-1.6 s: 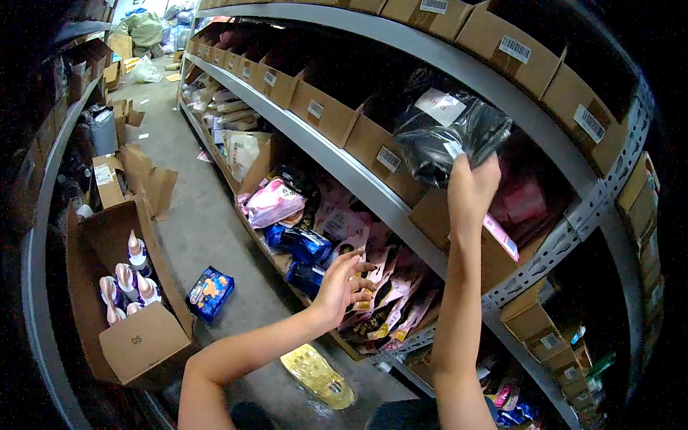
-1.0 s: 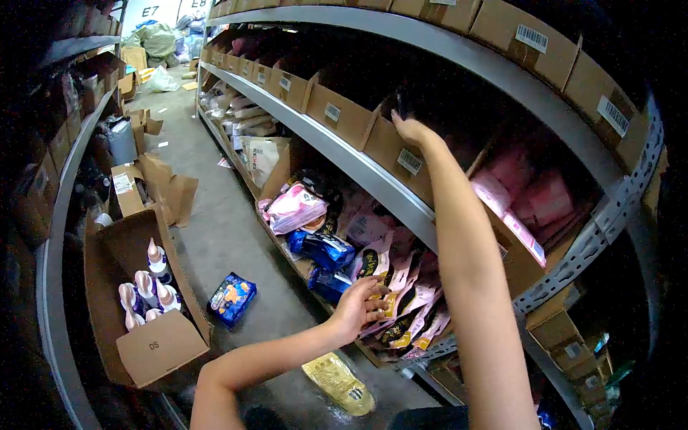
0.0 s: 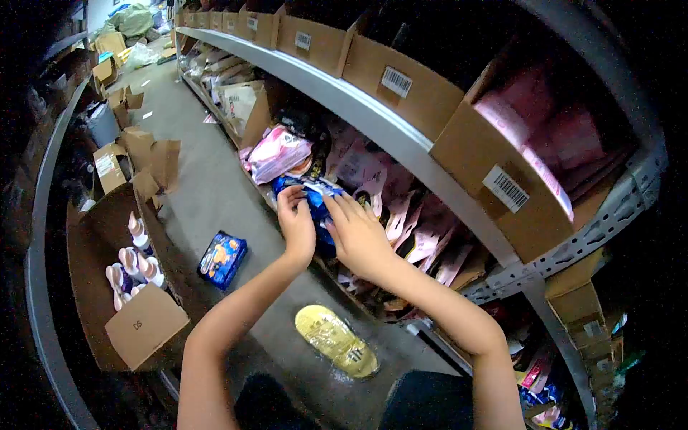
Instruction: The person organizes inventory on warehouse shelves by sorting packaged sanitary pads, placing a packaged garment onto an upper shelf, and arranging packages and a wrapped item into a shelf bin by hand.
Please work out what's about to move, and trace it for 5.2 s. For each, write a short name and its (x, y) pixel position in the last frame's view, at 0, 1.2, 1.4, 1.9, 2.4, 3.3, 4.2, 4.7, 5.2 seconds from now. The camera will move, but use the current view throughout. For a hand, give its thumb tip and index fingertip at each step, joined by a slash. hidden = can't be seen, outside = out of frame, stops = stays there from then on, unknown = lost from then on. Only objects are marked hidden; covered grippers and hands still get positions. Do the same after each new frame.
left hand: (302, 200)/(300, 190) (326, 182)/(327, 177) (330, 165)/(327, 160) (354, 161)/(356, 149) (375, 171)/(370, 145) (406, 150)/(396, 122) (383, 140)/(370, 120) (352, 139)/(341, 130) (304, 145)/(295, 144)
right hand: (331, 228)/(329, 198) (405, 306)/(399, 275) (409, 308)/(406, 272) (411, 310)/(408, 274) (411, 313)/(408, 279) (412, 323)/(405, 289) (406, 323)/(402, 293) stops

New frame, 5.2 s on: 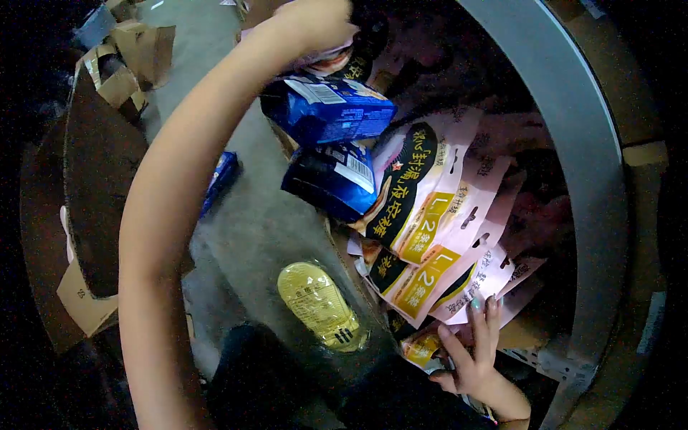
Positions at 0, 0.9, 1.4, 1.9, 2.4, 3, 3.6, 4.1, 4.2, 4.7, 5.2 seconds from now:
puffy pink and white pad pack: (306, 45) (306, 26) outside (404, 77) hidden hidden hidden hidden hidden hidden hidden
dark blue pad pack with barcode: (331, 180) (331, 180) (331, 180) (331, 180) (331, 180) (331, 180) (331, 180) (331, 180) (331, 180) (331, 180) (348, 186)
flat pink and black pad pouch: (349, 54) (349, 54) (349, 54) (349, 54) (349, 54) (349, 54) (351, 37) (370, 43) (361, 45) (362, 22) (362, 22)
left hand: (341, 27)/(326, 24) (259, 42)/(258, 38) (246, 21)/(246, 10) (347, 64)/(353, 50) (508, 114)/(512, 101) (495, 143)/(493, 126) (345, 29)/(338, 36) (378, 28)/(379, 35) (359, 30)/(359, 37) (326, 121)/(321, 69) (305, 185)/(369, 154)
right hand: (419, 381)/(433, 336) (421, 392)/(440, 345) (418, 402)/(437, 358) unknown

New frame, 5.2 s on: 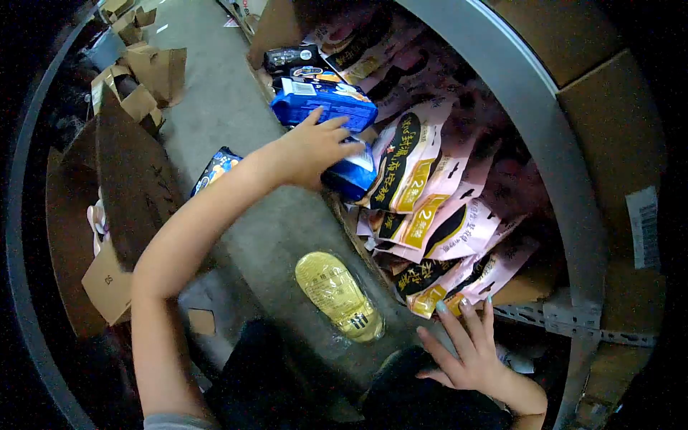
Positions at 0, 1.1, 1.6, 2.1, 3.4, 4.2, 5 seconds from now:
blue pad pack with orange cartoon: (216, 171) (216, 171) (216, 171) (216, 171) (410, 144) (380, 123) (380, 123)
blue pad pack with barcode: (325, 105) (343, 101) (352, 122) (365, 140) (334, 156) stops
dark blue pad pack with barcode: (349, 170) (328, 174) stops
blue pad pack with cartoon and logo: (312, 77) (312, 77) (312, 77) (312, 77) (312, 77) (319, 93) (315, 114)
left hand: (314, 172)/(364, 143) (369, 106)/(354, 74) (355, 102)/(340, 87) (363, 122)/(351, 113) (413, 122)/(395, 97) (327, 104)/(307, 67) (313, 66)/(295, 62)
right hand: (418, 376)/(422, 333) (414, 386)/(413, 349) (412, 388)/(411, 351) (408, 386)/(404, 350) (413, 389)/(411, 351) (406, 382)/(398, 350) (402, 376)/(394, 344)

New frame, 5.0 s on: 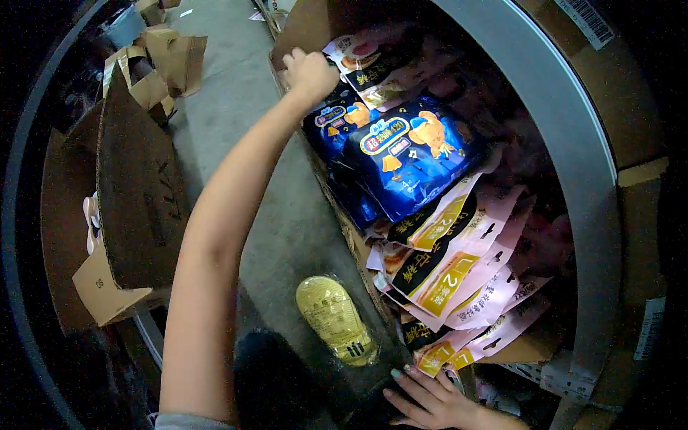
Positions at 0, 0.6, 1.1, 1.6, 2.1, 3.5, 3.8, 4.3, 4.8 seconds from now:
yellow slippers in plastic wrap: (337, 320) (337, 320) (334, 319) (318, 321) (306, 317) (368, 76) (361, 78) (370, 49) (330, 25)
small black pad pack: (323, 67) (301, 73) stops
left hand: (337, 73)/(318, 66) (384, 69)/(384, 57) (350, 89)/(346, 85) (331, 94)/(331, 90) (317, 88)/(323, 86) (306, 70)/(298, 60) (344, 113)/(340, 37) (340, 80)/(324, 33) (320, 56)/(280, 32)
right hand: (393, 422)/(391, 392) (371, 403)/(372, 373) (345, 360)/(373, 331) (314, 367)/(341, 340) (311, 344)/(327, 325) (333, 67)/(342, 65) (390, 28)/(396, 34) (450, 11)/(457, 11) (402, 26)/(403, 23)

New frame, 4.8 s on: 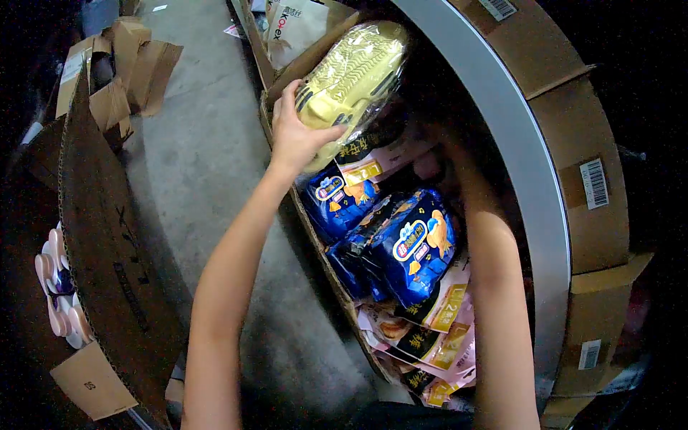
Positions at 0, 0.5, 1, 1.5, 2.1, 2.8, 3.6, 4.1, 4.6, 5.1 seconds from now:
yellow slippers in plastic wrap: (349, 86) (349, 86) (349, 106) (324, 134) (367, 175) (365, 176) (357, 170) (338, 126) (357, 123) (357, 123)
blue pad pack with orange cartoon: (415, 244) (415, 244) (415, 244) (415, 244) (415, 244) (415, 244) (415, 244) (415, 244) (378, 211) (360, 186)
blue pad pack with white cartoon: hidden hidden hidden hidden hidden hidden (304, 111) (386, 116) (394, 121) (417, 201)
flat pink and black pad pouch: (371, 134) (408, 124) (433, 119) hidden hidden hidden hidden hidden hidden hidden
left hand: (340, 126)/(299, 82) (344, 129)/(300, 83) (353, 135)/(334, 86) (361, 141)/(362, 118) (395, 176)/(392, 165) (398, 172)/(397, 159) (397, 156)/(398, 140) (371, 146)/(370, 119) (370, 199)/(344, 191) (356, 196)/(351, 151)
right hand: (414, 103)/(411, 95) (428, 134)/(421, 121) (422, 137)/(415, 123) (372, 115)/(366, 105) (375, 104)/(377, 88) (366, 116)/(366, 90) (341, 133)/(323, 87) (402, 149)/(420, 106) (408, 155)/(420, 112) (448, 209)/(447, 165)

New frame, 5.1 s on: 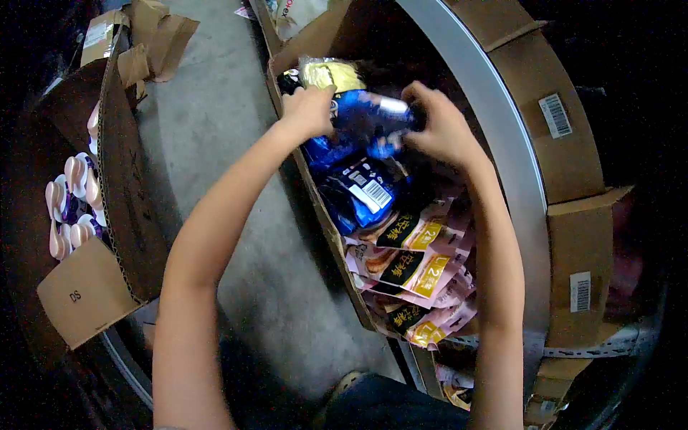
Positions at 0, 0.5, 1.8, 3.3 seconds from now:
blue pad pack with orange cartoon: (339, 129) (344, 132) (358, 123) (358, 123)
blue pad pack with white cartoon: (385, 123) (387, 184) stops
left hand: (336, 135)/(329, 100) (341, 118)/(340, 108) (308, 72)/(307, 79) (362, 166)/(346, 168)
right hand: (412, 133)/(408, 99) (398, 140)/(398, 120) (405, 77)/(406, 69) (391, 271)/(384, 253)

